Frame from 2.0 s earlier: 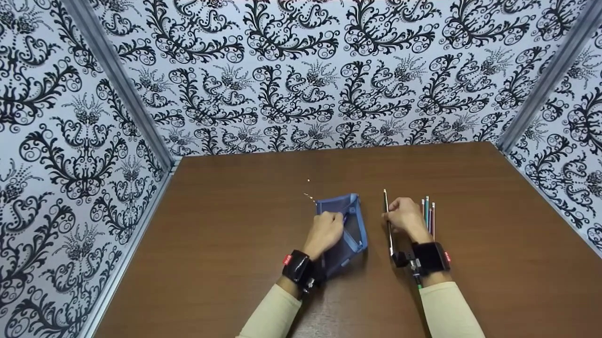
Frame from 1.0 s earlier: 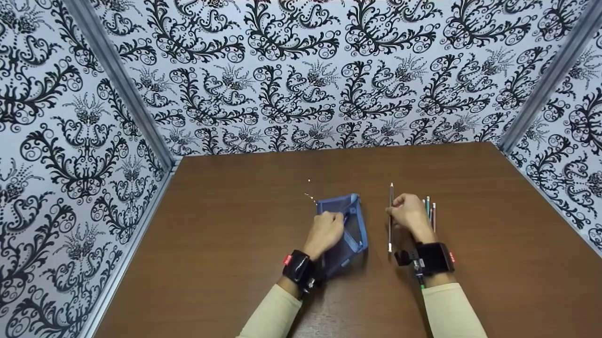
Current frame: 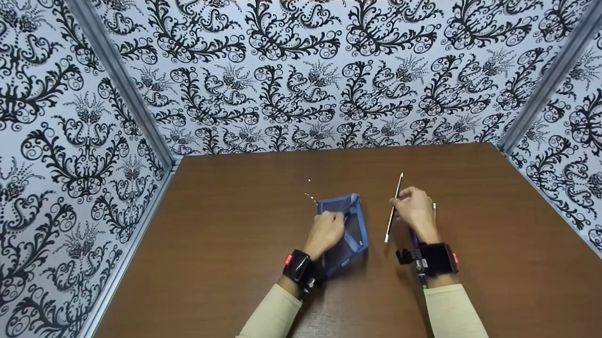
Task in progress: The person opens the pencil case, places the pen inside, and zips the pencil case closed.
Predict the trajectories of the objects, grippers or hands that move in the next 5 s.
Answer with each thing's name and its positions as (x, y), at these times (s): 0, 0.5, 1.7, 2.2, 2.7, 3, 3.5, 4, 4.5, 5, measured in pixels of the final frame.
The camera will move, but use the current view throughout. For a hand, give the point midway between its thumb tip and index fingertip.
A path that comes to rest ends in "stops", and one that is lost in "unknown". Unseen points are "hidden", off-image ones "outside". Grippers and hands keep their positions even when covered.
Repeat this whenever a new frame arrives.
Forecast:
black pencil: (394, 207) (395, 205) (395, 200) (393, 197) (386, 198) (378, 202) (375, 206) (374, 210) stops
right hand: (398, 201) (399, 198) (400, 194) (398, 192) (390, 193) (383, 196) (378, 201) (377, 204) stops

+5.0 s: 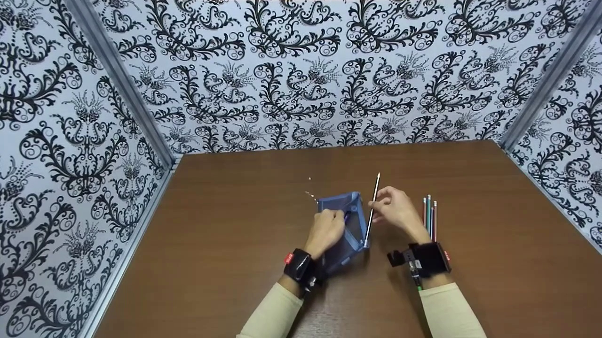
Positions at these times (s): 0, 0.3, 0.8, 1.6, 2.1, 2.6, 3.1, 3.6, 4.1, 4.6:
black pencil: (373, 209) (372, 211) (371, 212) (368, 217) (367, 219) (365, 221) (364, 222) (363, 222) (362, 236) (363, 234)
right hand: (375, 204) (375, 206) (374, 208) (372, 211) (370, 212) (368, 213) (365, 217) stops

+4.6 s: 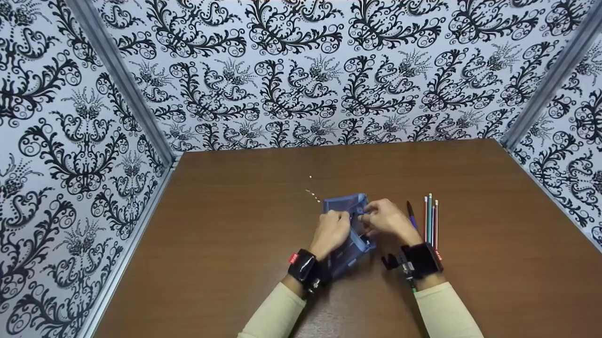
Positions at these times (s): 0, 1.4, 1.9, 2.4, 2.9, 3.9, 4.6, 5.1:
right hand: (364, 218) (385, 218) (402, 215) (413, 215) (428, 216) (442, 226) stops

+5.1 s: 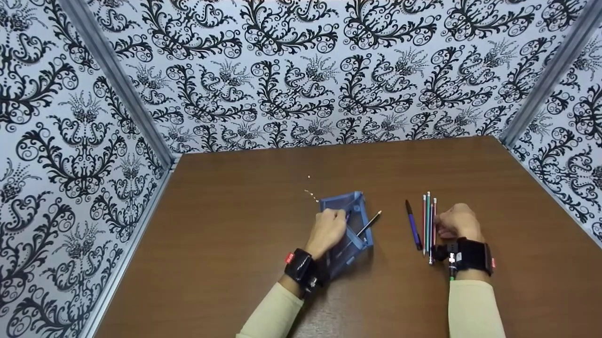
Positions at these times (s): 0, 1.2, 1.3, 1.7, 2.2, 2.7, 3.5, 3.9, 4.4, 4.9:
red pencil: (435, 229) (437, 225) (437, 223) (435, 217) (429, 207) (425, 204) (410, 205) (404, 204) (396, 203) (383, 202)
right hand: (437, 226) (439, 220) (440, 219) (439, 211) (436, 201) (431, 199) (421, 198) (414, 197) (407, 196) (397, 195)

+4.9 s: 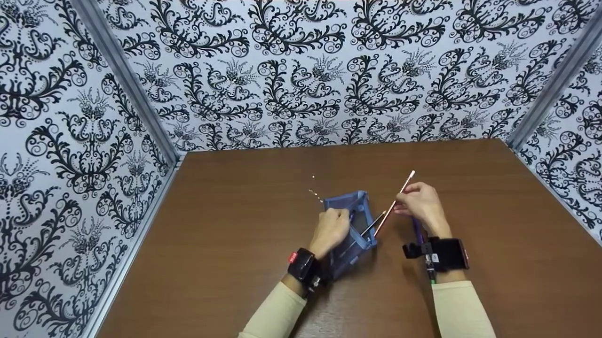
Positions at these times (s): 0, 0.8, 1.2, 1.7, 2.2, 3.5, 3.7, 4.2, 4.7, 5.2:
red pencil: (394, 204) (380, 206) (377, 207) (370, 211) (365, 214) hidden hidden hidden hidden hidden
right hand: (402, 197) (388, 200) (383, 202) (377, 206) (370, 209) (360, 217) (361, 217) (369, 216) (388, 218) (396, 221)

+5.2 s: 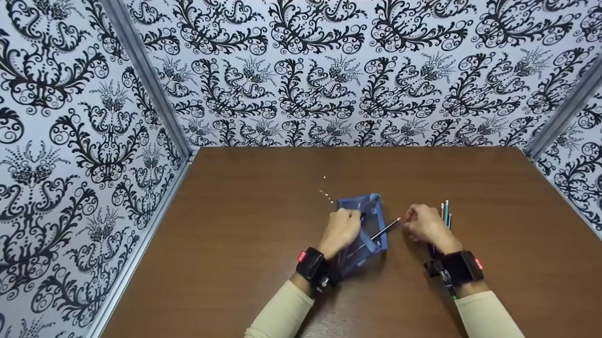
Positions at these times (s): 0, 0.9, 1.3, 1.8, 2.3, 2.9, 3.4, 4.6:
black pencil: (378, 235) (376, 233) (374, 230) (373, 226) (370, 221) hidden hidden hidden
right hand: (407, 226) (398, 222) (395, 216) (393, 211) (387, 211) (389, 212) (410, 212) (431, 228)

